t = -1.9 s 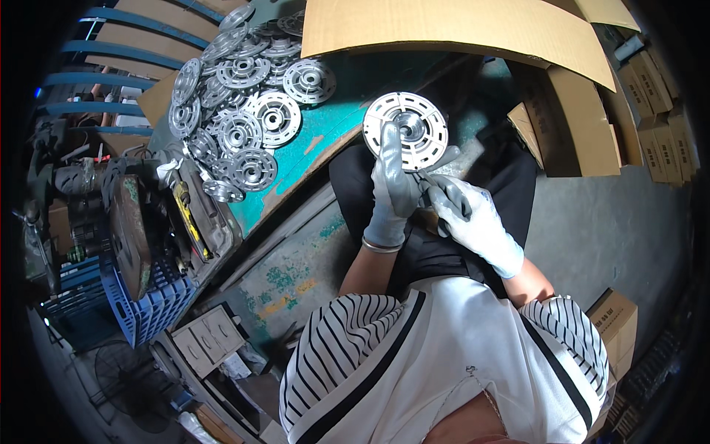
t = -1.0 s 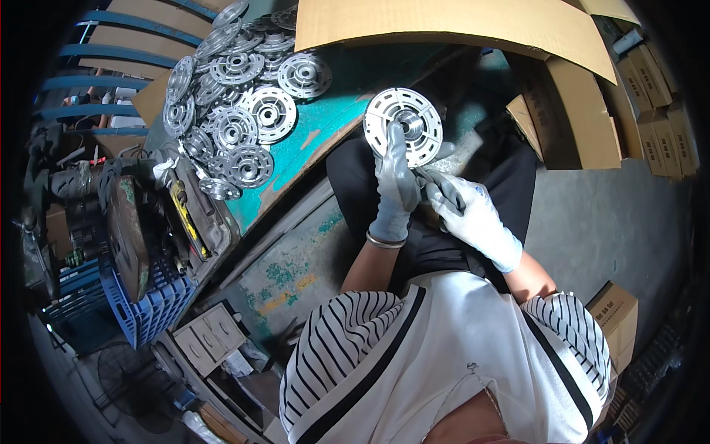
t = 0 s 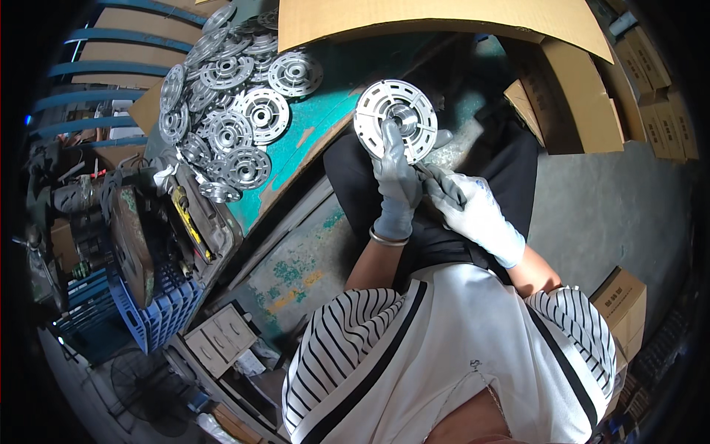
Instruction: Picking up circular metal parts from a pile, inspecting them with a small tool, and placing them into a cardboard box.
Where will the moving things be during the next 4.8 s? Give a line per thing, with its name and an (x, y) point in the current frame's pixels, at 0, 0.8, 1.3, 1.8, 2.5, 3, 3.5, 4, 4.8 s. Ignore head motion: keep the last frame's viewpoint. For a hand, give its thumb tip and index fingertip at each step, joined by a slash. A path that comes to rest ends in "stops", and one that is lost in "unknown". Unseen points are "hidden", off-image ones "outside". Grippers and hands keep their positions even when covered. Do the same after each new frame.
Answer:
round slotted metal disc: (396, 122) (392, 124) (387, 124) (391, 120) (300, 78) (305, 59) stops
thin metal hand tool: (430, 178) (426, 178) (426, 177) (432, 171) (453, 166) (459, 152) hidden hidden (488, 161)
left hand: (394, 140)/(407, 125) (396, 151)/(397, 132) (401, 151)/(398, 126) (384, 171)/(363, 131) (309, 97)/(302, 56) outside outside outside outside
right hand: (429, 188)/(435, 192) (430, 196)/(422, 170) (429, 192)/(423, 168) (431, 186)/(427, 162) (452, 173)/(446, 154) (456, 156)/(449, 148) (477, 149)/(471, 134) (484, 147)/(478, 134) (485, 163)/(475, 151)

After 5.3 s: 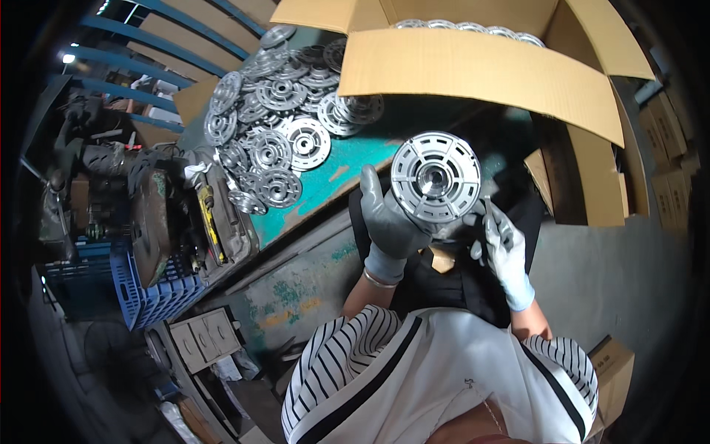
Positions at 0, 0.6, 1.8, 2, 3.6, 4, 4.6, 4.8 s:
round slotted metal disc: (436, 178) (430, 185) (422, 196) (425, 196) (423, 182) (422, 181) (434, 195) (437, 193)
thin metal hand tool: (490, 215) (491, 218) (484, 209) (485, 197) (450, 230) (452, 226) (487, 182) (484, 183)
left hand: (372, 170)/(430, 158) (364, 178)/(419, 161) (357, 180)/(421, 164) (359, 181)/(421, 167) (427, 194)/(423, 177) (425, 200)/(426, 183) (427, 214)/(436, 195) (425, 214)/(430, 189)
right hand: (487, 220)/(479, 204) (489, 223)/(483, 205) (481, 215)/(475, 196) (482, 207)/(473, 193) (446, 239)/(448, 225) (451, 237)/(452, 221) (477, 200)/(476, 182) (472, 200)/(465, 195)

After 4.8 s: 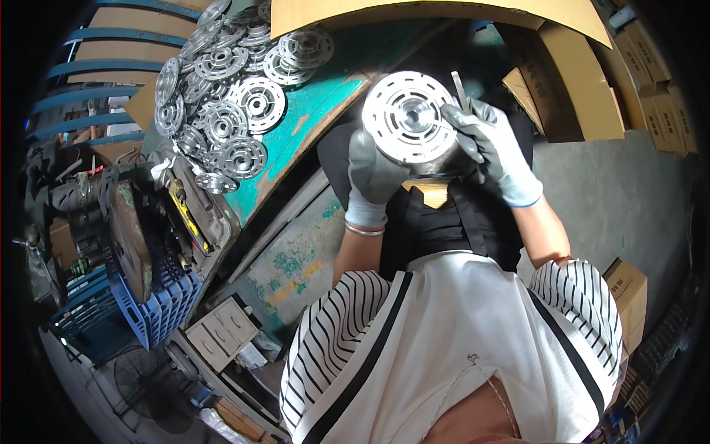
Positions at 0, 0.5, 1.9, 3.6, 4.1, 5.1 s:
round slotted metal disc: (410, 117) (395, 109) (396, 112) (302, 75) (253, 33) (253, 33)
thin metal hand tool: (461, 94) (441, 146) (435, 157) (479, 129) (479, 123) hidden
left hand: (401, 142)/(402, 115) (420, 130)/(404, 105) (391, 121)/(414, 115) (344, 86)/(296, 58) (230, 43)/(200, 11) outside
right hand: (451, 114)/(442, 112) (446, 160)/(442, 142) (435, 169)/(435, 158) (475, 139)/(471, 111) (478, 130)/(471, 110) (465, 139)/(472, 123)

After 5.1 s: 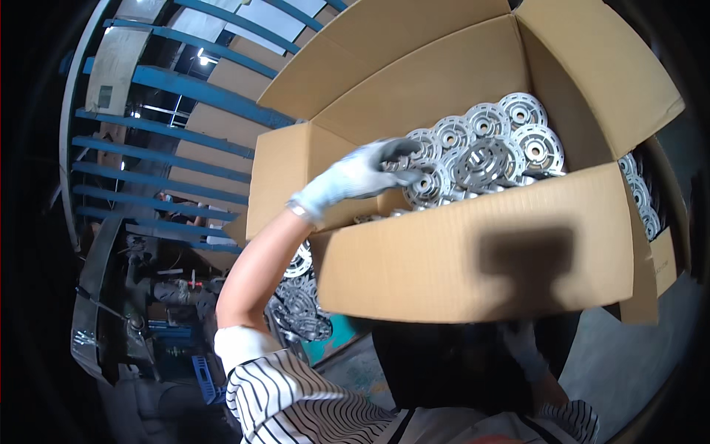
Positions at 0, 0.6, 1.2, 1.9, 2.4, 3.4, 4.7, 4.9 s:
round slotted metal disc: (488, 164) (495, 157) (328, 120) (450, 364) (425, 377) (435, 364) stops
thin metal hand tool: hidden hidden hidden (489, 352) (450, 384) (488, 367) (485, 353) (483, 352)
left hand: (415, 185)/(418, 149) (505, 186)/(501, 142) (306, 140)/(320, 122) (415, 346)/(448, 340) (393, 341)/(439, 343) (395, 331)/(444, 327) (433, 358)/(436, 340) (445, 374)/(445, 351)
right hand: (498, 325)/(509, 307) (504, 338)/(515, 317) (523, 347)/(527, 325) (485, 356)/(479, 350) (451, 392)/(452, 373) (485, 380)/(485, 358) (473, 367)/(475, 351) (471, 367)/(473, 350)

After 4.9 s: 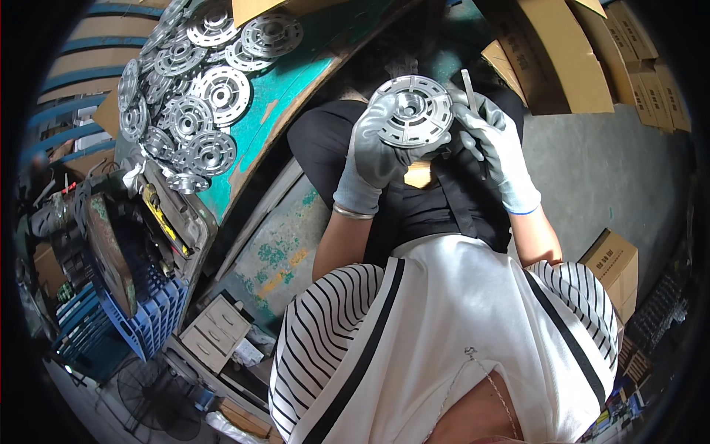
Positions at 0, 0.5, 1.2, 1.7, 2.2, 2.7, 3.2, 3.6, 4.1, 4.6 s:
round slotted metal disc: (410, 111) (405, 105) (415, 110) (414, 106) (409, 105) (414, 108) (392, 102) (393, 100) (389, 96) (387, 96)
thin metal hand tool: (470, 93) (468, 95) (471, 99) (469, 100) (471, 97) (478, 88) (444, 130) (430, 143) stops
left hand: (426, 132)/(416, 105) (396, 133)/(401, 104) (398, 139)/(396, 103) (410, 138)/(403, 105) (399, 132)/(403, 104) (367, 106)/(404, 92) (370, 93)/(400, 83) (374, 94)/(406, 88) stops
right hand: (462, 111)/(452, 99) (463, 109)/(453, 100) (469, 114)/(459, 103) (467, 114)/(455, 104) (471, 115)/(458, 107) (461, 113)/(457, 102) (461, 137)/(440, 140) (434, 160)/(428, 152) (431, 151)/(428, 154) (430, 157)/(425, 139)

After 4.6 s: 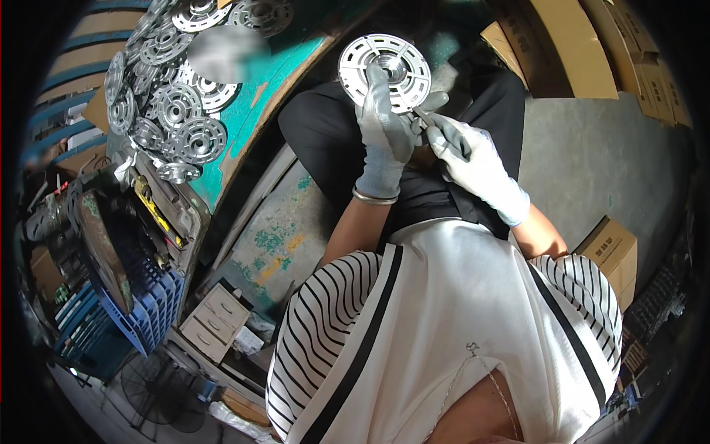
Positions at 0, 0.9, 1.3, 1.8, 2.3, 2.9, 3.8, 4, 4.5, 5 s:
round slotted metal disc: (384, 73) (384, 79) (386, 70) (391, 77) (385, 77) (398, 76) (251, 61) (147, 46) hidden hidden
thin metal hand tool: (429, 122) (438, 117) (426, 121) (431, 131) (428, 125) (453, 121) (459, 97) (465, 93) (451, 80) hidden
left hand: (373, 72)/(401, 64) (384, 93)/(377, 73) (400, 103)/(393, 82) (393, 111)/(396, 101) (390, 123)/(389, 101) (406, 95)/(404, 74) (268, 72)/(243, 48) (188, 34)/(137, 32) unknown
right hand: (429, 137)/(424, 119) (439, 134)/(433, 112) (431, 140)/(425, 118) (437, 149)/(432, 128) (431, 146)/(426, 124) (454, 137)/(441, 117) (459, 106)/(444, 95) (458, 101)/(444, 92) (448, 87)/(435, 81) (446, 101)/(443, 91)

